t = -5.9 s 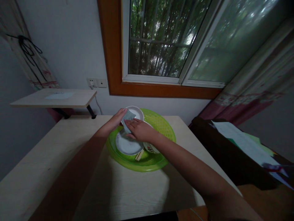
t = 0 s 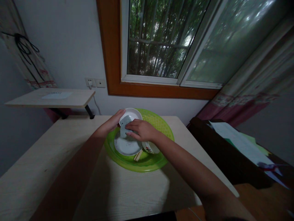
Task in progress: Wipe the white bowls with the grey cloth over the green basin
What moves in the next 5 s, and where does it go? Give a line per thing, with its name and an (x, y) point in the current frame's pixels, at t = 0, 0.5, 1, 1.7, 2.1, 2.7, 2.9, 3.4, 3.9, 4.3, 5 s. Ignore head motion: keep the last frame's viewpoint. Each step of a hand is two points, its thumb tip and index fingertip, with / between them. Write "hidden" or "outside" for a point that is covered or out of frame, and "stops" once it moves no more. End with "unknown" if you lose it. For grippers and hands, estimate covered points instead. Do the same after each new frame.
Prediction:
grey cloth: (125, 126) (128, 121) (127, 120) (128, 121) (129, 120) (133, 115) (130, 118) (127, 121) (130, 119) (131, 120) (126, 121)
right hand: (127, 135)/(125, 130) (125, 139)/(124, 126) (125, 139)/(123, 127) (124, 135)/(133, 127) (124, 137)/(123, 128) (127, 134)/(130, 119) (126, 132)/(133, 125) (126, 137)/(123, 128) (125, 139)/(124, 123) (127, 135)/(131, 127) (131, 132)/(122, 126)

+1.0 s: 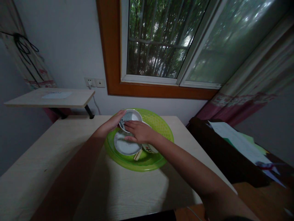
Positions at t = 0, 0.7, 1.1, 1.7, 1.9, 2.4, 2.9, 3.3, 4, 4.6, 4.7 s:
grey cloth: (127, 120) (128, 121) (128, 120) (132, 115) (130, 118) (126, 121) (130, 119) (131, 120) (126, 121) stops
right hand: (125, 139)/(123, 127) (123, 134)/(132, 127) (124, 137)/(123, 128) (126, 133)/(129, 119) (126, 132)/(132, 125) (125, 137)/(122, 128) (124, 139)/(124, 123) (126, 134)/(131, 126) (130, 132)/(122, 126) (129, 132)/(129, 127) (129, 132)/(127, 126)

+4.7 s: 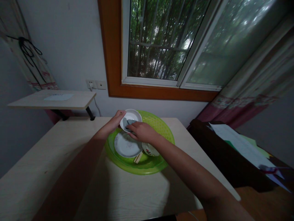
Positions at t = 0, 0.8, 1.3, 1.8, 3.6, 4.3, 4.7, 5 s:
grey cloth: (129, 124) (130, 117) (128, 124) (126, 123) (126, 123) (132, 121) (130, 126) (127, 123)
right hand: (130, 134)/(128, 128) (127, 137)/(128, 124) (126, 141)/(122, 127) (126, 141)/(122, 125) (125, 143)/(123, 126) (126, 134)/(133, 125) (125, 138)/(129, 131) (124, 142)/(123, 124)

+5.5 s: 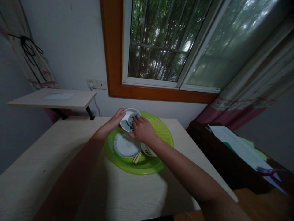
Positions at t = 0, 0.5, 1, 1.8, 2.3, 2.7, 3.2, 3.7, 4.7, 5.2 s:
grey cloth: (130, 121) (127, 126) (129, 123) (131, 118) (129, 122) (126, 124) (128, 125) (125, 124) (129, 121) (125, 123)
right hand: (127, 133)/(133, 122) (126, 141)/(127, 130) (125, 139)/(128, 121) (124, 138)/(123, 123) (124, 133)/(131, 123) (124, 136)/(125, 130) (127, 130)/(133, 130) (125, 135)/(125, 129) (126, 132)/(133, 125) (125, 139)/(123, 126)

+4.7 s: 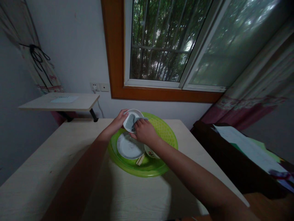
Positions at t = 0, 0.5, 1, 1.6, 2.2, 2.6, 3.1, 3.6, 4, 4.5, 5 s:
right hand: (129, 134)/(136, 126) (128, 140)/(126, 127) (127, 139)/(129, 122) (128, 137)/(136, 131) (127, 140)/(128, 131) (132, 129)/(138, 128) (129, 136)/(133, 133) (127, 134)/(128, 121) (132, 128)/(138, 123) (128, 136)/(129, 132) (128, 132)/(129, 122)

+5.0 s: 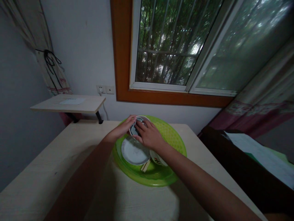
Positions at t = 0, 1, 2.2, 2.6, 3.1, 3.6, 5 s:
left hand: (135, 118)/(138, 118) (134, 117)/(136, 116) (135, 117)/(137, 117) (134, 116)/(136, 116) (134, 116)/(135, 115) (136, 117)/(137, 117) (135, 120)/(132, 117)
right hand: (133, 136)/(134, 125) (133, 141)/(130, 134) (143, 129)/(144, 126) (135, 139)/(138, 137) (134, 141)/(135, 137) (140, 132)/(142, 126) (141, 134)/(142, 134)

